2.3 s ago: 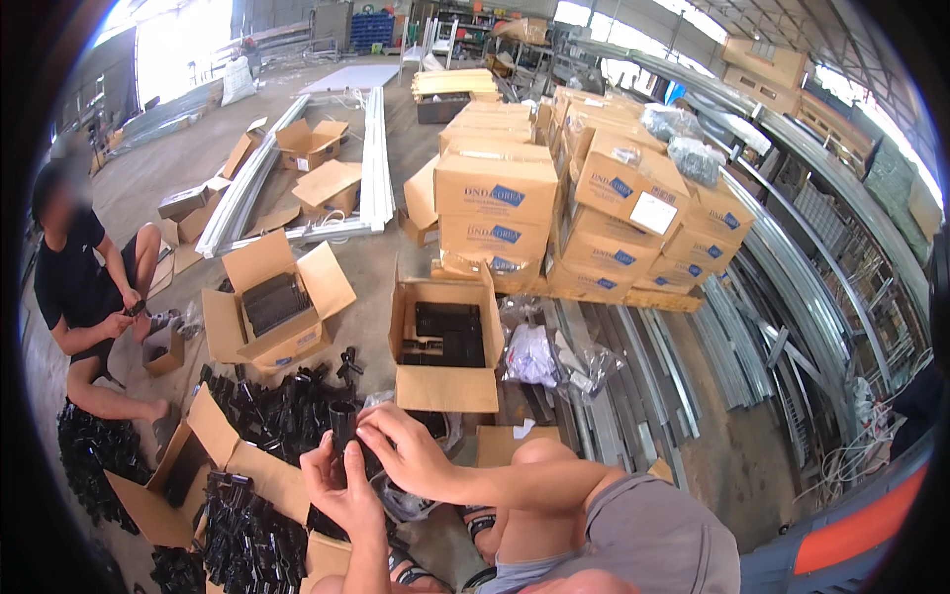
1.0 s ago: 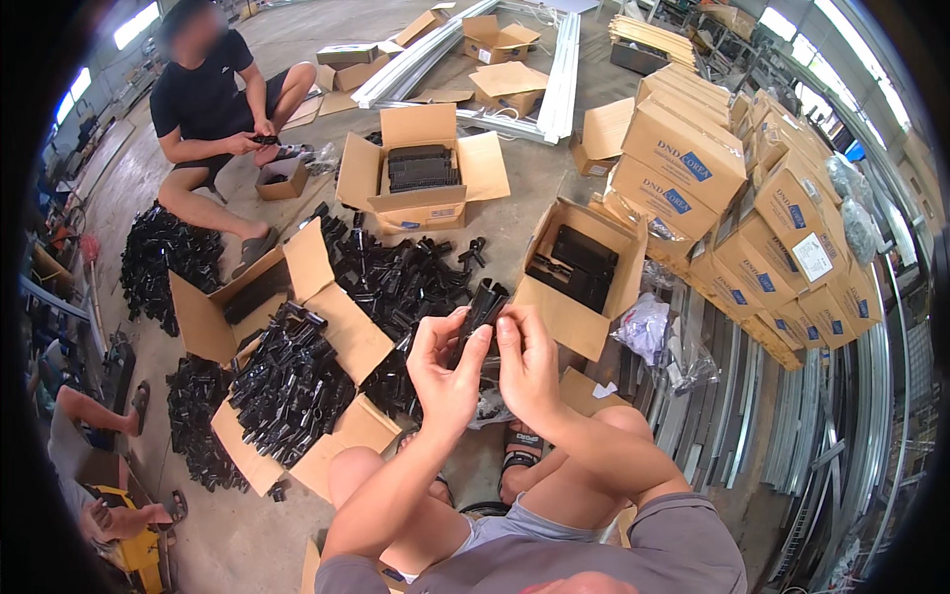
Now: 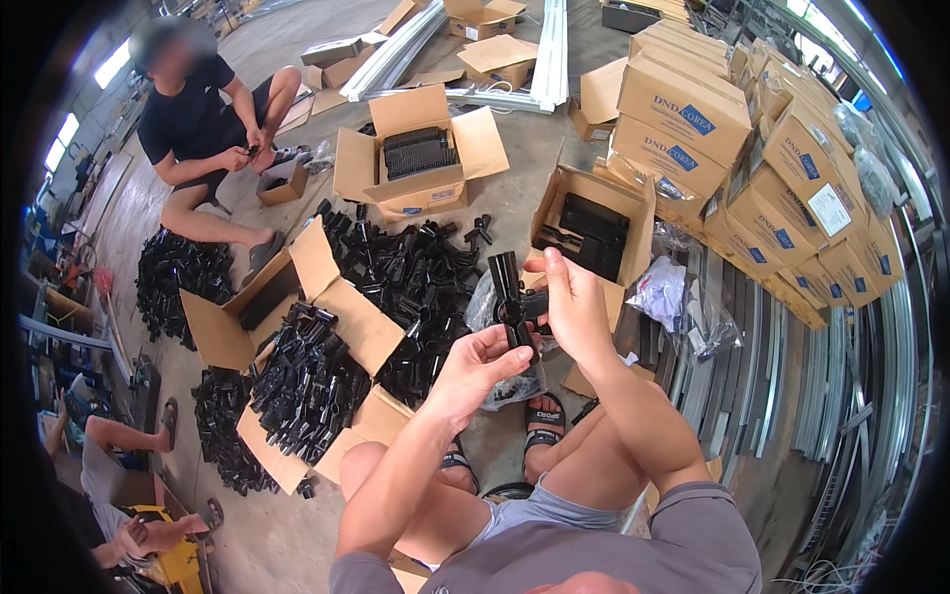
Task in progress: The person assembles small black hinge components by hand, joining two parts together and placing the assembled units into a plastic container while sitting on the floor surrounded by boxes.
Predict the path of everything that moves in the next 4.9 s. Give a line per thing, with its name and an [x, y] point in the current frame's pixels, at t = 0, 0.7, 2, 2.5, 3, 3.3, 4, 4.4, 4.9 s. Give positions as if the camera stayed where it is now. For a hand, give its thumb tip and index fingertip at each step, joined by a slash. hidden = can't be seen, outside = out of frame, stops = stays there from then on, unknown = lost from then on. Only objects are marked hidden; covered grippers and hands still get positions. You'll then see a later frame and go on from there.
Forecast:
black metal pipe joint: [514, 301] [468, 279] [452, 279] [450, 309] [451, 311] [455, 313] [460, 313] [434, 312] [426, 278]
left hand: [529, 351]/[533, 333] [448, 327]/[434, 293] [439, 321]/[430, 301] [453, 323]/[441, 311] [453, 319]/[444, 310] [455, 321]/[446, 310] [455, 323]/[449, 313] [442, 325]/[439, 305] [419, 296]/[418, 278]
right hand: [548, 252]/[529, 274] [540, 274]/[546, 283] [486, 262]/[485, 253] [445, 304]/[444, 299] [454, 310]/[446, 305] [455, 310]/[449, 304] [456, 313]/[455, 306] [449, 316]/[445, 309] [513, 294]/[512, 298]

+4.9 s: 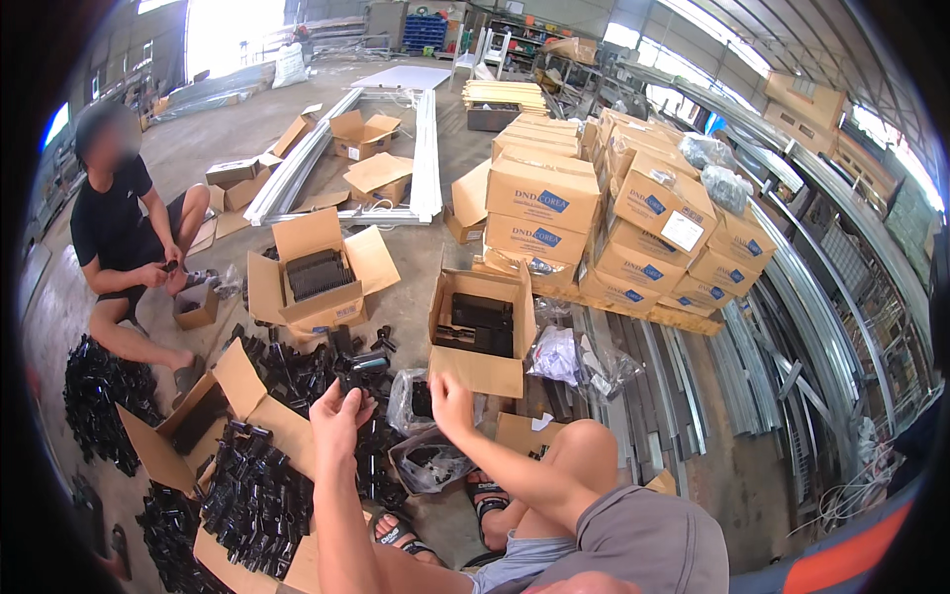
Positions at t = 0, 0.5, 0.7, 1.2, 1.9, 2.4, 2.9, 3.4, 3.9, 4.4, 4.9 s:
black metal pipe joint: [356, 376] [344, 360] [354, 360] [370, 361] [367, 360] [359, 372] [390, 369] stops
left hand: [354, 391]/[349, 377] [355, 384]/[364, 376] [366, 383]/[377, 372] [378, 384]/[387, 374] [386, 390]/[388, 372] [392, 394]/[385, 373] [418, 398]/[408, 377] stops
right hand: [429, 381]/[429, 386] [430, 484]/[429, 479] [429, 474]/[429, 470] [429, 485]/[427, 479] [425, 450]/[423, 450] [408, 368]/[401, 359] [413, 384]/[412, 377] [409, 386]/[412, 382] [414, 387]/[417, 379] stops

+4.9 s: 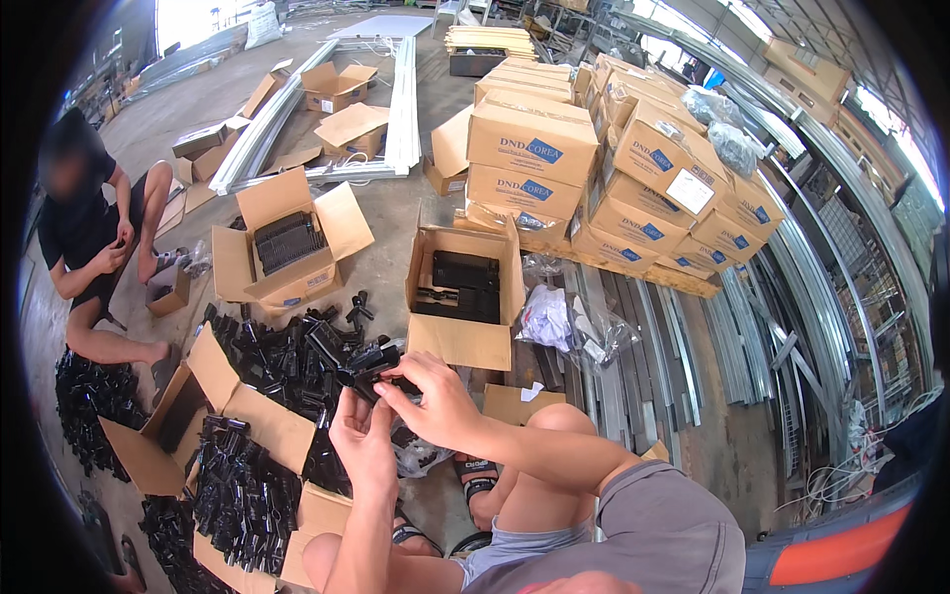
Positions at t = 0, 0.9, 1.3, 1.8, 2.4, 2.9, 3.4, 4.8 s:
black metal pipe joint: [356, 364] [367, 360] [367, 361] [362, 360] [359, 358] [370, 356] [377, 356] hidden
left hand: [387, 397]/[376, 374] [393, 396]/[385, 376] [399, 393]/[388, 371] [395, 390]/[384, 369] [390, 397]/[384, 365] [400, 398]/[397, 369] [410, 389]/[405, 369] [397, 425]/[392, 404]
right hand: [382, 388]/[390, 378] [385, 381]/[391, 372] [389, 383]/[384, 371] [384, 381]/[383, 369] [393, 388]/[404, 373] [396, 382]/[397, 371] [396, 377]/[403, 368] [571, 404]/[575, 410]

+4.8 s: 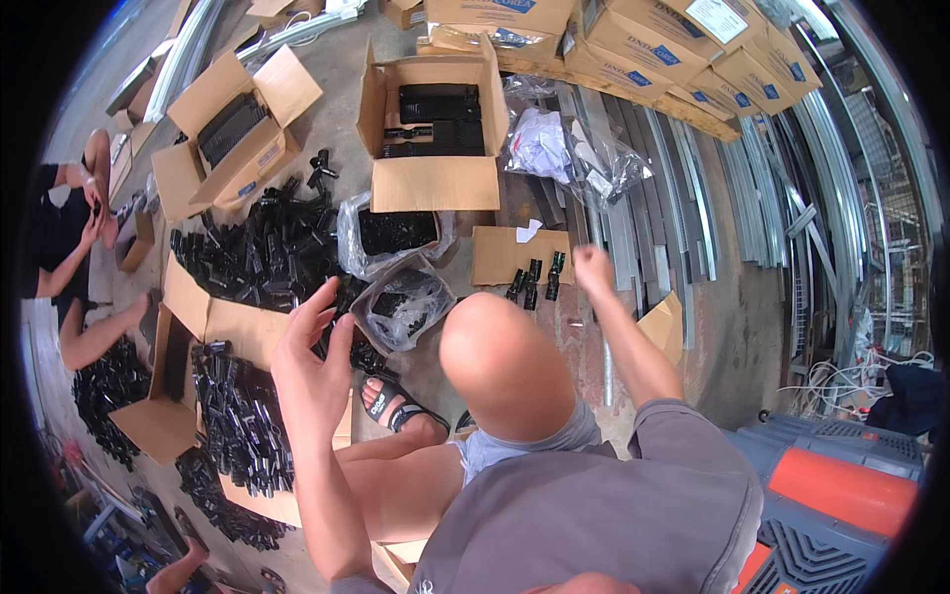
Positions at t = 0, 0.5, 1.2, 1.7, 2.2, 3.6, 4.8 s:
black metal pipe joint: hidden hidden hidden hidden hidden [356, 290] [307, 298]
left hand: [347, 317]/[339, 290] [336, 341]/[325, 306] [376, 364]/[355, 330] [377, 369]/[351, 326] [377, 370]/[349, 330] [356, 323]/[375, 308] [326, 347]/[351, 292]
right hand: [573, 247]/[578, 254] [478, 252]/[485, 262] [326, 209]/[326, 201] [336, 214]/[325, 204] [338, 202]/[342, 195] [331, 276]/[319, 252] [357, 280]/[364, 285]

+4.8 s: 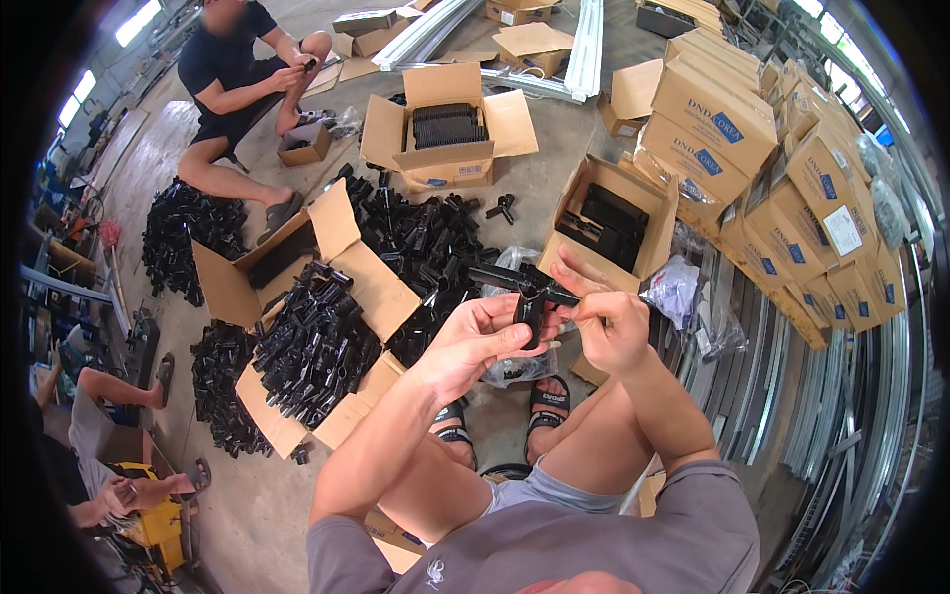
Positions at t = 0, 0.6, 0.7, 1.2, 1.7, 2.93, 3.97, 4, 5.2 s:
black metal pipe joint: [527, 290] [520, 289] [519, 288] [457, 253] [445, 276] [444, 293] [468, 276] [467, 278] [469, 265]
left hand: [529, 327]/[548, 307] [528, 332]/[542, 308] [528, 330]/[541, 307] [460, 272]/[467, 259] [459, 297]/[451, 288] [457, 308]/[441, 284] [472, 296]/[456, 273] stops
right hand: [566, 302]/[578, 306] [566, 301]/[579, 314] [564, 301]/[576, 311] [563, 280]/[559, 283] [542, 304]/[545, 301] [540, 301]/[543, 296] [488, 281]/[491, 269] [487, 281]/[488, 270] [476, 295]/[476, 280]

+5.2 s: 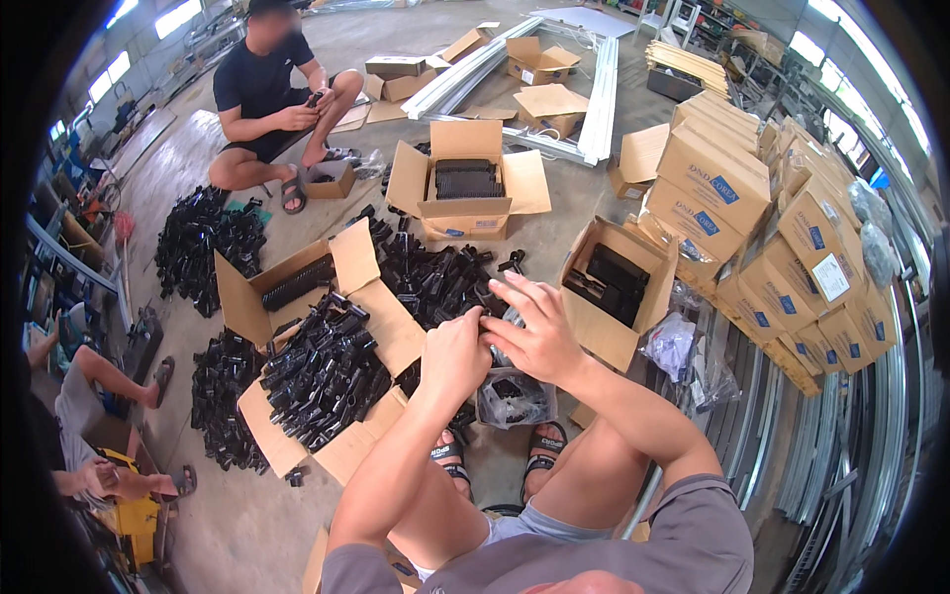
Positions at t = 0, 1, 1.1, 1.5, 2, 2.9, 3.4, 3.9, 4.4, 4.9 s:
black metal pipe joint: [487, 309] [539, 279] [524, 273] [503, 281] [512, 282] [494, 282] [496, 281] [502, 281] [497, 282] [506, 280]
left hand: [485, 334]/[477, 313] [547, 274]/[573, 285] [521, 277]/[549, 280] [499, 288]/[524, 283] [523, 303]/[531, 283] [509, 296]/[509, 280] [511, 298]/[494, 277] [514, 301]/[504, 283] [510, 302]/[491, 283] [514, 302]/[490, 278]
right hand: [493, 335]/[493, 322] [533, 412]/[536, 408] [529, 416]/[531, 413] [519, 420]/[517, 416] [509, 419]/[503, 414] [529, 286]/[526, 279] [515, 287]/[513, 289] [519, 289]/[519, 280] stops

